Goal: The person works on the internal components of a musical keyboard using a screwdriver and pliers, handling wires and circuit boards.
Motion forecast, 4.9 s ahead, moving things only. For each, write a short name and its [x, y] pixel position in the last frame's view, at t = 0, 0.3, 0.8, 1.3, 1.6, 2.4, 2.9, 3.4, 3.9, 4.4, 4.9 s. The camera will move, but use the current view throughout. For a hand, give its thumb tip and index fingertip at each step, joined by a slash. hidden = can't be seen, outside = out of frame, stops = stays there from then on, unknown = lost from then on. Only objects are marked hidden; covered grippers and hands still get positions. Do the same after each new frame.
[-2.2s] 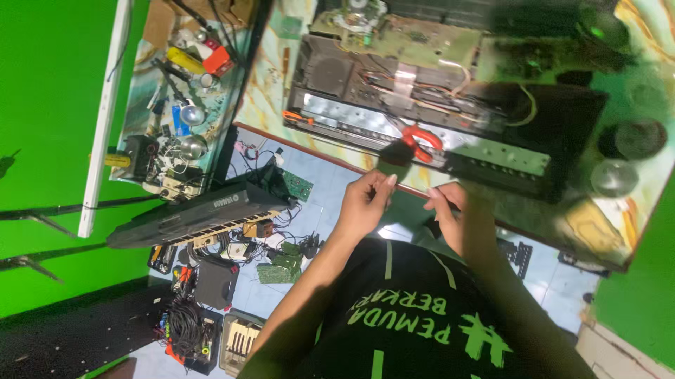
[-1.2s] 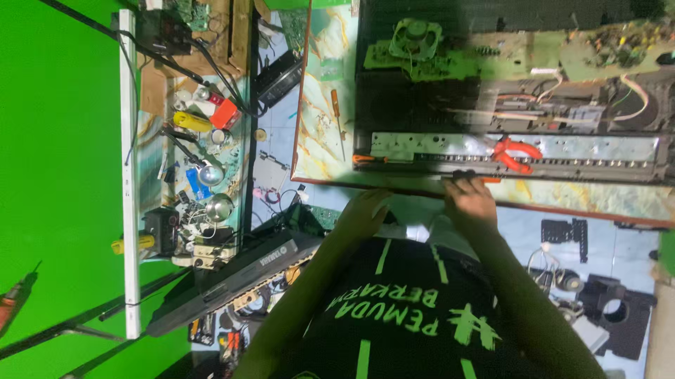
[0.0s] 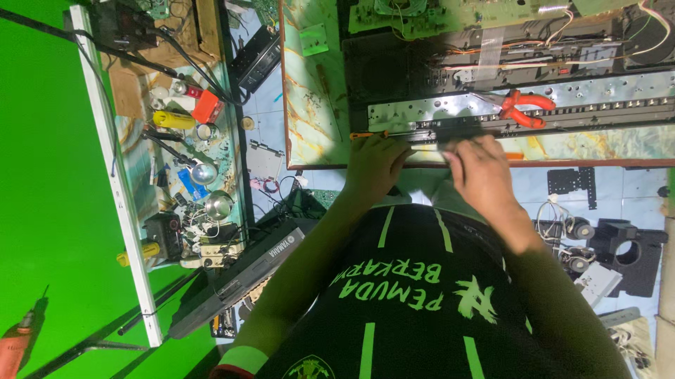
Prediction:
long screwdriver with translucent orange handle: [480, 154] [444, 163] [409, 164] [503, 164] [534, 156] [506, 159] [498, 173] [503, 176] [501, 170] [488, 163] [436, 112]
left hand: [407, 152]/[406, 146] [395, 151]/[384, 140] [388, 148]/[395, 136] [424, 144]/[429, 148] [385, 136]/[397, 140] [425, 157]/[408, 125] [427, 160]/[410, 127] [427, 155]/[407, 123] [423, 157]/[417, 127] [425, 155]/[416, 129] [436, 146]/[427, 110]
right hand: [451, 155]/[453, 151] [456, 166]/[457, 161] [429, 185]/[419, 179] [475, 150]/[467, 142] [499, 145]/[497, 133] [468, 146]/[465, 140] [444, 145]/[444, 144] [443, 144]/[441, 139] [438, 137]/[435, 137] [434, 131]/[433, 131] [425, 128]/[429, 129]

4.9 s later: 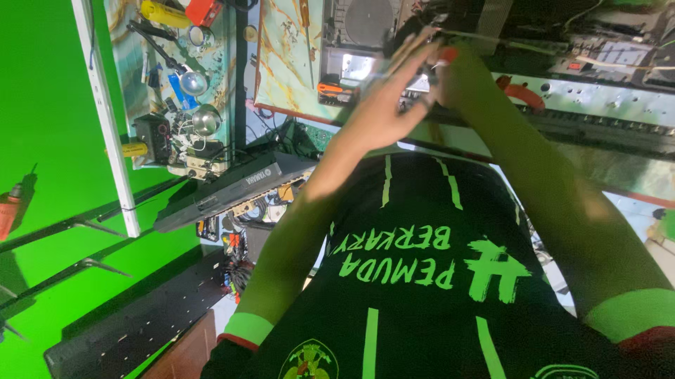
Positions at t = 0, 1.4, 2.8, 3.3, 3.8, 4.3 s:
long screwdriver with translucent orange handle: [447, 56] [434, 23] [560, 146] [547, 152] [501, 133] [501, 133]
orange and black screwdriver: [334, 89] [334, 89] [334, 89] [334, 89] [413, 88] [566, 190]
left hand: [429, 99]/[429, 51] [428, 68]/[433, 60] [426, 128]/[428, 117] [425, 107]/[426, 91] [421, 100]/[423, 87] [460, 130]/[470, 96]
right hand: [430, 74]/[435, 76] [422, 50]/[422, 21] [552, 138]/[557, 134] [532, 144]/[559, 140] [503, 136]/[512, 119] [523, 123]/[524, 112]

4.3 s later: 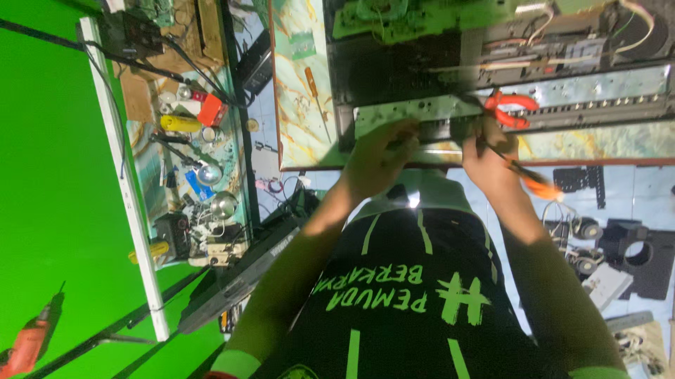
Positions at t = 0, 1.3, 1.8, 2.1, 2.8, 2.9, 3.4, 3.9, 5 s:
orange and black screwdriver: [530, 180] [462, 124] [405, 102] [414, 87] hidden hidden hidden [369, 28] [363, 36]
left hand: [412, 145]/[414, 119] [410, 113]/[396, 103] [400, 105]/[398, 86] [404, 100]/[406, 77] [374, 45]/[370, 32] [372, 47]/[370, 31] [367, 33]/[364, 33] [374, 41]/[365, 25] [366, 57]/[359, 47]
right hand: [472, 133]/[469, 124] [412, 108]/[411, 107] [395, 104]/[386, 98] [417, 72]/[404, 53] [353, 25]/[365, 21] [356, 26]/[365, 21] [335, 39]/[346, 28] [353, 30]/[354, 21] [348, 46]/[342, 32]

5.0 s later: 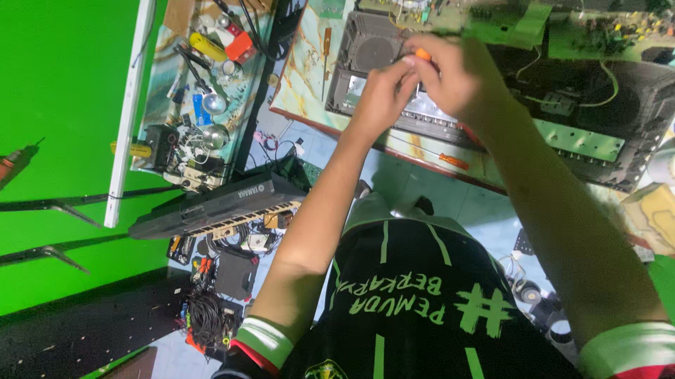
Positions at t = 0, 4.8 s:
left hand: [416, 77]/[414, 64] [426, 94]/[427, 91]

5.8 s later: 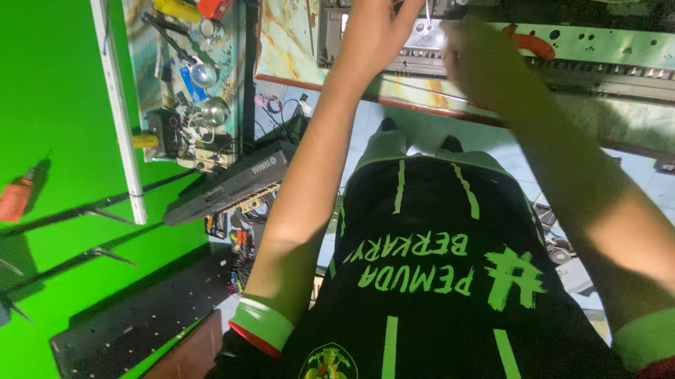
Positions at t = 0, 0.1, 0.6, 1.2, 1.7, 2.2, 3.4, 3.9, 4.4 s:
orange and black screwdriver: [427, 13] [426, 13] [435, 14] [446, 14] [440, 11] [445, 1] outside outside outside
left hand: outside outside/[414, 6] [434, 11]/[419, 14] [459, 30]/[471, 1] [458, 23]/[452, 24] [446, 33]/[449, 12] [445, 24]/[440, 3] [444, 19]/outside outside
right hand: [449, 46]/[452, 25] [439, 61]/[443, 24] [435, 58]/[440, 26] [454, 64]/[466, 60] [458, 79]/[462, 32] [435, 18]/outside [435, 21]/outside [440, 27]/outside [470, 36]/[484, 8]

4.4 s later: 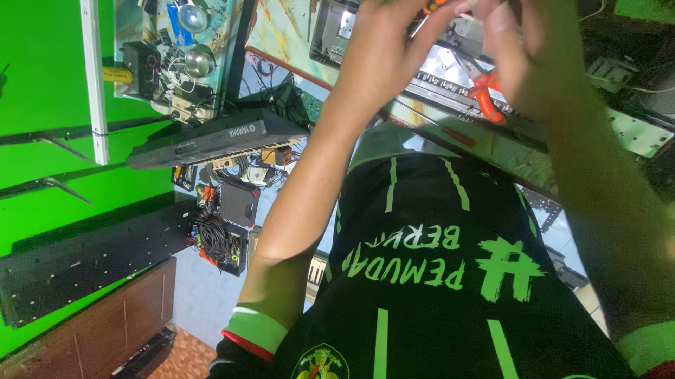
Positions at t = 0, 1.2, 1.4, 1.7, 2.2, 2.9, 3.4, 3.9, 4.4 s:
orange and black screwdriver: [432, 5] [422, 107] stops
left hand: [450, 15]/outside [444, 62]/[438, 50] [444, 64]/[445, 55] [445, 63]/[443, 55] [445, 69]/[448, 57] [436, 69]/[444, 59] [441, 67]/[442, 55] [441, 65]/[438, 50] [442, 65]/[444, 50]
right hand: [454, 59]/[472, 33] [489, 156]/[493, 159] [474, 155]/[484, 150] [459, 133]/[467, 123] [446, 101]/[455, 82] [454, 90]/[456, 72] [453, 90]/[454, 77] [452, 80]/[454, 78] [453, 77]/[460, 73]

